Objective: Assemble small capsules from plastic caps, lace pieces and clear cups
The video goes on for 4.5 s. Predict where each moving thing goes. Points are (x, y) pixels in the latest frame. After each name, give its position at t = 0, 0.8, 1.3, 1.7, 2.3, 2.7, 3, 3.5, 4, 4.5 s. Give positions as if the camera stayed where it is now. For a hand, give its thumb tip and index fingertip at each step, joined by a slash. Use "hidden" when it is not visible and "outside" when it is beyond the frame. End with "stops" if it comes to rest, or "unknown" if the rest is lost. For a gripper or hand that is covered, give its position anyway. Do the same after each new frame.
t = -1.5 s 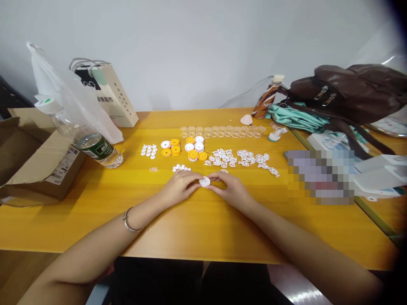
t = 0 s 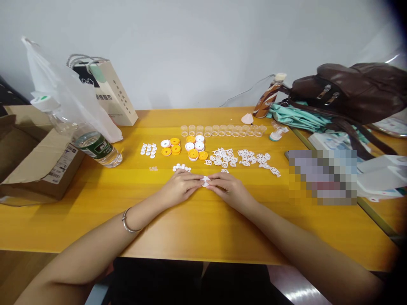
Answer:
white round plastic cap: (206, 182) (207, 183) (205, 182) (204, 182) (204, 187) stops
small white plastic insert: hidden hidden hidden (175, 171) (181, 174) (200, 187) (200, 187) (201, 186) hidden hidden
left hand: (200, 185)/(205, 186) (199, 188)/(205, 185) (179, 166)/(183, 165) (175, 171)/(176, 171) (183, 176)/(184, 176) (200, 188)/(200, 191) (199, 187)/(199, 190) (200, 186)/(200, 187) (181, 183)/(180, 180) (180, 181)/(182, 184)
right hand: (209, 186)/(205, 185) (209, 187)/(205, 187) (211, 187)/(207, 187) (209, 188)/(206, 178) (203, 194)/(202, 185) (201, 196)/(201, 187) (201, 196)/(200, 187) (200, 196)/(201, 188) (200, 198)/(201, 185) (210, 185)/(209, 176)

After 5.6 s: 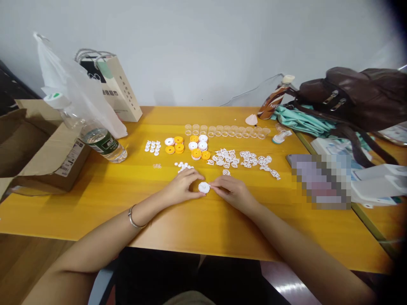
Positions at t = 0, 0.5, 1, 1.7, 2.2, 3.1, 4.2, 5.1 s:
white round plastic cap: (204, 187) (205, 187) (205, 187) (205, 187) (205, 187) (205, 183) (214, 170) (215, 177)
orange round plastic cap: (196, 153) (196, 153) (196, 153) (196, 153) (196, 153) (196, 153) (197, 153) (204, 170)
left hand: (205, 194)/(207, 181) (205, 192)/(210, 182) (205, 192)/(210, 182) (205, 192)/(210, 183) (206, 193)/(210, 183) (203, 184)/(206, 182) (201, 156)/(196, 150) (199, 173)/(206, 162)
right hand: (214, 187)/(209, 189) (214, 192)/(209, 193) (217, 192)/(209, 190) (216, 193)/(208, 191) (210, 192)/(209, 183) (206, 199)/(204, 180) (214, 178)/(216, 165) (214, 187)/(214, 171)

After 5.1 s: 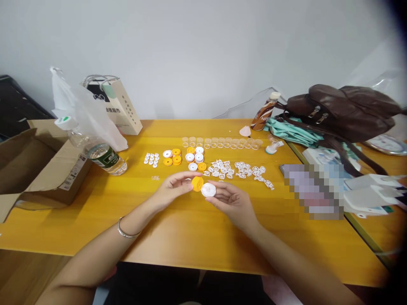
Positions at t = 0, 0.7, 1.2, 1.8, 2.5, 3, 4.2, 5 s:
white round plastic cap: (209, 190) (207, 193) (206, 195) (199, 199) (201, 199) (199, 200) hidden hidden
orange round plastic cap: (198, 183) (203, 192) (202, 194) (199, 196) (201, 197) (199, 198) (196, 200) (196, 200)
white lace piece: hidden hidden hidden hidden (241, 175) (240, 174) (199, 196) (223, 175)
left hand: (193, 186)/(200, 175) (199, 199)/(209, 185) (199, 200)/(208, 188) (198, 202)/(207, 189) (201, 203)/(209, 194) (199, 203)/(207, 191) (202, 197)/(202, 192) (219, 186)/(220, 186)
right hand: (207, 199)/(208, 184) (205, 202)/(202, 185) (204, 203)/(200, 184) (201, 202)/(204, 189) (200, 205)/(202, 194) (244, 173)/(244, 171) (204, 199)/(206, 197) (227, 174)/(226, 172)

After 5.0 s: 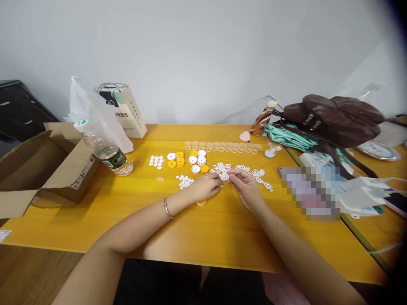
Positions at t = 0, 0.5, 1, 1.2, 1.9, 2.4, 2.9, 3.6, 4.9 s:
white lace piece: (226, 175) (215, 183) (205, 183) (199, 181) (198, 185) (200, 186) stops
white lace piece: (221, 185) (192, 191) (191, 197) (191, 198) (191, 198) (191, 198) (191, 198) (191, 198) (192, 184)
left hand: (221, 187)/(223, 187) (194, 193)/(198, 193) (192, 192)/(196, 191) (196, 183)/(198, 178) (197, 190)/(202, 181) (197, 191)/(203, 185) (200, 191)/(201, 185) (194, 191)/(199, 187) (193, 187)/(195, 183)
right hand: (230, 176)/(229, 173) (219, 180)/(219, 180) (208, 186)/(209, 184) (202, 185)/(201, 177) (202, 191)/(200, 185) (204, 190)/(202, 185) (203, 191)/(203, 187) (207, 188)/(207, 186) (207, 187)/(207, 183)

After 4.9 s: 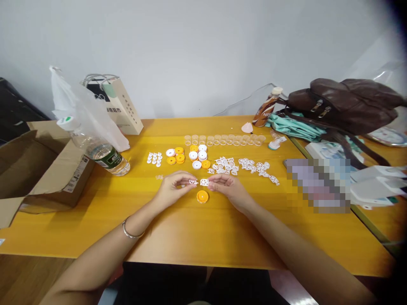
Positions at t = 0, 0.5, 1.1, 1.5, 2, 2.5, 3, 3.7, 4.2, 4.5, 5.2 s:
orange round plastic cap: (202, 197) (202, 197) (202, 197) (202, 197) (203, 195) (205, 188) stops
white lace piece: (204, 182) (203, 183) (204, 184) (204, 180) (195, 174) (202, 185) (203, 185) (205, 185) (206, 183) (205, 181) (203, 181)
white lace piece: (193, 182) (200, 184) (201, 184) (202, 180) (194, 174) (201, 184) (203, 184) (204, 185) (205, 184) (204, 182) (202, 182)
clear plastic cup: (188, 141) (188, 141) (188, 141) (188, 141) (188, 141) (188, 141) (188, 141) (188, 141) (188, 139) (182, 133) (199, 177)
left hand: (195, 185)/(196, 180) (201, 187)/(205, 179) (202, 188)/(208, 180) (203, 183)/(203, 180) (195, 176)/(193, 173) (202, 187)/(205, 183) (204, 188)/(208, 189) (202, 186)/(202, 173) (190, 142)/(191, 134) (188, 139)/(184, 130) (203, 184)/(202, 175)
right hand: (210, 185)/(209, 180) (209, 185)/(207, 180) (205, 187)/(205, 182) (204, 184)/(206, 181) (201, 203)/(203, 191) (203, 193)/(201, 185) (202, 193)/(202, 189) (204, 193)/(202, 185) (204, 193)/(202, 184) (203, 193)/(202, 182) (203, 194)/(198, 186)

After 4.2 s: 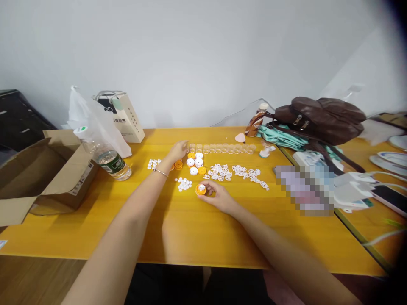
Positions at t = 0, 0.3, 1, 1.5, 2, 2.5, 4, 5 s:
clear plastic cup: (186, 147) (181, 142) (195, 181) (197, 183) stops
left hand: (188, 150)/(189, 143) (186, 147)/(183, 139) (199, 188)/(198, 179) (199, 189)/(198, 181) (201, 191)/(196, 183) (198, 186)/(200, 180) (196, 184)/(199, 176) (196, 182)/(201, 181)
right hand: (199, 196)/(198, 188) (199, 196)/(198, 187) (198, 196)/(195, 190) (198, 197)/(195, 191) (199, 197)/(198, 192) (199, 196)/(198, 198) (199, 196)/(195, 194) (198, 195)/(195, 193)

